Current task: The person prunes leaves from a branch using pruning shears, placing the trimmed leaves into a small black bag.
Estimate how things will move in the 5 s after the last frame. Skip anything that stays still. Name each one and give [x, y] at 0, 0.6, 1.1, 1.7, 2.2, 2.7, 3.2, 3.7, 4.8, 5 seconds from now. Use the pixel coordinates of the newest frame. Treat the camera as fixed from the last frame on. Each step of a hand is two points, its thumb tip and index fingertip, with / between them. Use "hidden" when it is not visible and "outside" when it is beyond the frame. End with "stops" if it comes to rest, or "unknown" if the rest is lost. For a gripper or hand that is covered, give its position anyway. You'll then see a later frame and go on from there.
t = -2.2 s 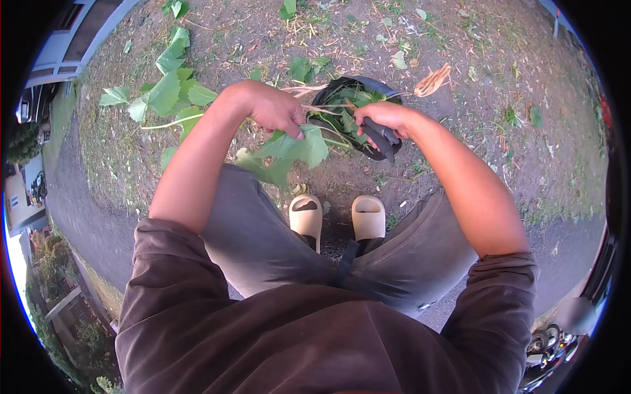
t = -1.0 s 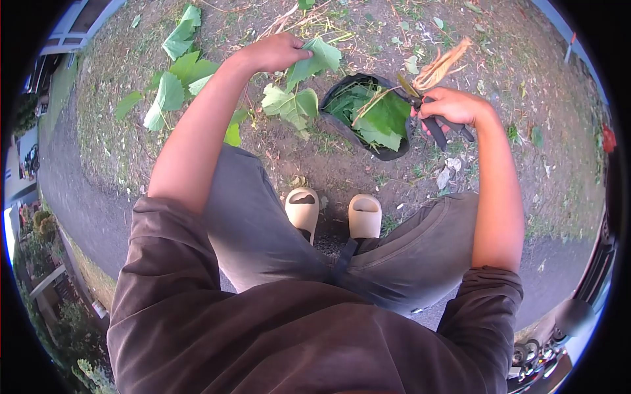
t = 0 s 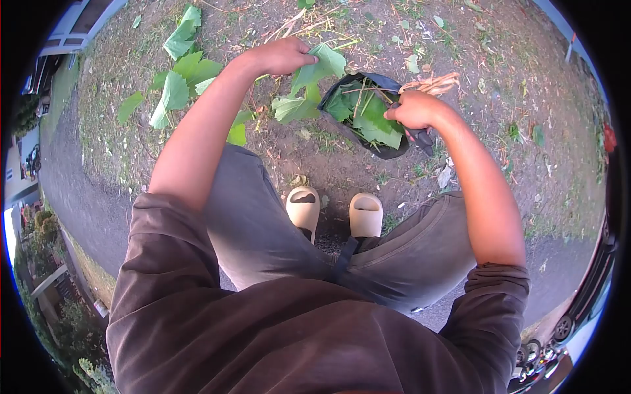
black-handled pruning shears: [415, 132] [401, 135] [434, 75] [425, 75] [402, 64] [391, 63] [407, 68] [389, 60] [417, 96] [388, 87]
leafy green vine branch: [271, 77] [272, 75] [272, 77] [263, 80] [220, 93] [222, 100] [226, 103] [204, 109] [266, 66] [276, 53]
folded bundle of dried tan stalks: [431, 85] [412, 85] [394, 75] [378, 67] [378, 67] [376, 67] [373, 66] [365, 57] [367, 88] [365, 88]
long strip of dried tan stalks: [288, 27] [294, 25] [295, 25] [271, 28] [211, 49] [214, 54] [219, 54] [192, 65] [288, 12] outside
left hand: [318, 61]/[303, 64] [323, 60]/[305, 66] [324, 60]/[305, 69] [303, 63]/[285, 72] [251, 83]/[238, 98] [250, 91]/[239, 105] [252, 97]/[244, 106] [228, 103]/[218, 117] [319, 37]/[308, 45] [331, 24]/[321, 30]
right hand: [388, 116]/[405, 121] [384, 135]/[397, 137] [426, 78]/[419, 80] [419, 84]/[422, 75] [396, 64]/[396, 63] [397, 68]/[396, 62] [396, 69]/[395, 68] [388, 64]/[389, 58] [431, 109]/[437, 101] [390, 97]/[396, 88]

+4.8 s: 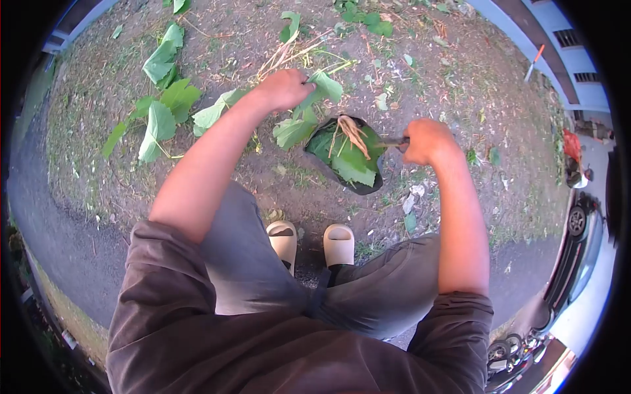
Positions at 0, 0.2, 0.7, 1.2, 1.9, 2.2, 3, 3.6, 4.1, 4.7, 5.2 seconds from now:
black-handled pruning shears: [397, 143] [371, 134] [377, 154] [421, 101] [422, 68] [446, 73] [450, 80] [396, 157] [387, 149] [379, 149] [372, 154]
leafy green vine branch: [261, 106] [271, 95] [276, 92] [308, 100] [333, 78] [306, 81] [301, 91] [265, 118] [276, 125] [285, 126] [289, 130]
folded bundle of dried tan stalks: [353, 135] [350, 133] [361, 146] [374, 155] [374, 155] [374, 155] [374, 155] [374, 155] [374, 155] [374, 155] hidden
long strip of dried tan stalks: [288, 54] [299, 42] [314, 40] [338, 44] [308, 36] [330, 45] [374, 28] [347, 92] [349, 95] [354, 104] [351, 112]
left hand: [315, 85]/[301, 89] [328, 73]/[315, 76] [329, 79]/[325, 79] [344, 102]/[344, 100] [328, 90]/[327, 63] [321, 94]/[313, 74] [328, 81]/[328, 86] [290, 122]/[279, 122] [295, 129]/[290, 131] [299, 133]/[297, 134] [311, 136]/[306, 133]
right hand: [409, 155]/[413, 146] [373, 143]/[378, 134] [379, 166]/[391, 157] [418, 106]/[407, 94] [424, 77]/[402, 54] [454, 79]/[437, 55] [460, 74]/[439, 58] [397, 172]/[401, 166] [398, 164]/[399, 156] [385, 161]/[389, 154] [379, 171]/[384, 161]

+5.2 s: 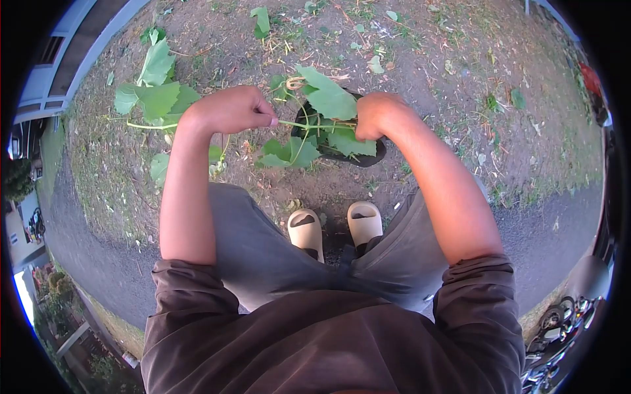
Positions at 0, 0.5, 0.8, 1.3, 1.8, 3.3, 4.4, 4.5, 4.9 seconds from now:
black-handled pruning shears: [357, 120] [361, 125] [363, 126] [365, 127] [378, 110] [352, 125] [350, 104] [345, 99] [358, 69]
leafy green vine branch: [251, 121] [244, 123] [247, 127] [243, 125] [237, 119] [251, 110] [254, 96] [255, 100] [262, 81]
long strip of dried tan stalks: [311, 83] [320, 87] [330, 91] [329, 95] [317, 74] [349, 85] [331, 19] [325, 22] [352, 40]
left hand: [273, 121]/[272, 119] [268, 127]/[266, 126] [271, 132]/[270, 130] [270, 127]/[268, 125] [260, 118]/[262, 118] [304, 114]/[302, 112] [288, 83]/[295, 78] [289, 88]/[294, 83] [274, 80]/[267, 52]
right hand: [368, 137]/[374, 125] [369, 142]/[377, 128] [372, 144]/[377, 128] [375, 146]/[379, 128] [382, 128]/[393, 121] [364, 135]/[360, 128] [331, 102]/[337, 113] [328, 94]/[333, 106] [344, 61]/[338, 70]

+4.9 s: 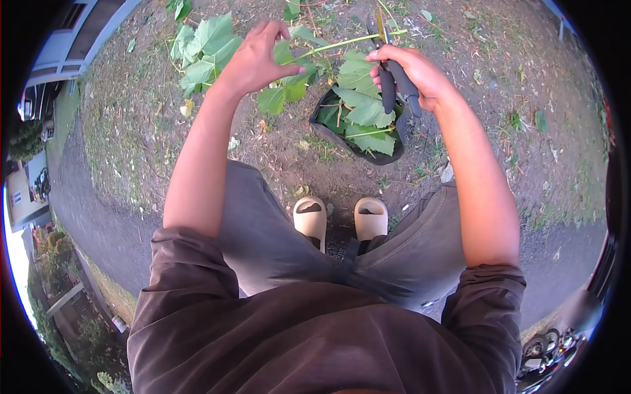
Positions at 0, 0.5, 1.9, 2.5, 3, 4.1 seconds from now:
black-handled pruning shears: [388, 64] [388, 131] [382, 116] [390, 92] [378, 114] [421, 115]
leafy green vine branch: [286, 63] [268, 79] [266, 83] [253, 67] [233, 81] [227, 81]
long strip of dried tan stalks: [385, 33] [416, 66] [380, 103] [405, 125] hidden hidden
left hand: [299, 63]/[295, 34] [296, 73]/[288, 85] [309, 77]/[298, 79] [257, 29]/[261, 31] [209, 14]/[214, 25] [183, 10]/[201, 10]
right hand: [375, 54]/[367, 62] [381, 149]/[383, 127] [395, 127]/[395, 115] [403, 102]/[402, 92] [393, 119]/[391, 109] [438, 131]/[438, 117]

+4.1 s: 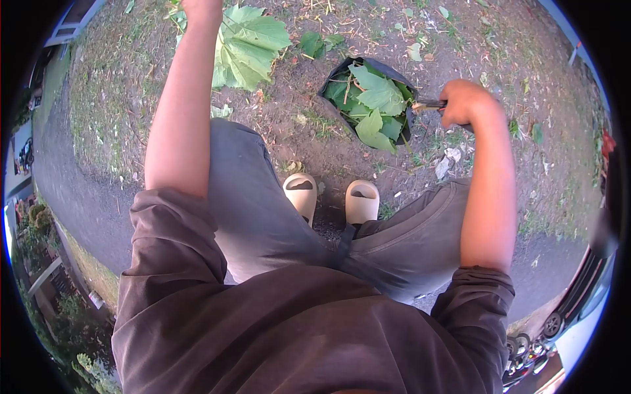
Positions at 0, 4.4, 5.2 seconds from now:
black-handled pruning shears: [436, 104] hidden [411, 113]
leafy green vine branch: [237, 39] hidden [282, 63]
long strip of dried tan stalks: [401, 113] [401, 113] [362, 133]

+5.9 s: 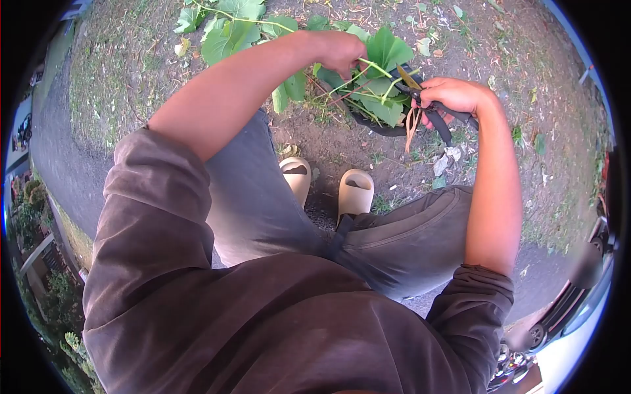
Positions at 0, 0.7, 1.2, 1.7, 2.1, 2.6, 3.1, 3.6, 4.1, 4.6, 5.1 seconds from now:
black-handled pruning shears: [424, 100] [414, 107] [405, 102] [378, 117] [374, 129] [404, 127] [419, 119] [414, 107] [402, 110] [405, 112] [407, 114]
leafy green vine branch: [291, 39] [297, 37] [288, 38] [285, 29] [278, 28] [271, 30] [247, 24] stops
long strip of dried tan stalks: [412, 126] [383, 130] [386, 130] [389, 129] [392, 128] [395, 127] [396, 114] [389, 122] [392, 117] [385, 118] [378, 119]
left hand: [347, 80]/[362, 72] [353, 65]/[354, 57] [348, 64]/[348, 55] [347, 69]/[351, 63] [344, 68]/[354, 59] outside outside outside outside unknown
right hand: [425, 102]/[419, 107] [403, 114]/[416, 119] [402, 105]/[397, 115] [371, 96]/[365, 111] [368, 116]/[357, 129] [400, 137]/[414, 142] [413, 123]/[426, 127] [422, 125]/[434, 120] [411, 126]/[416, 124] unknown

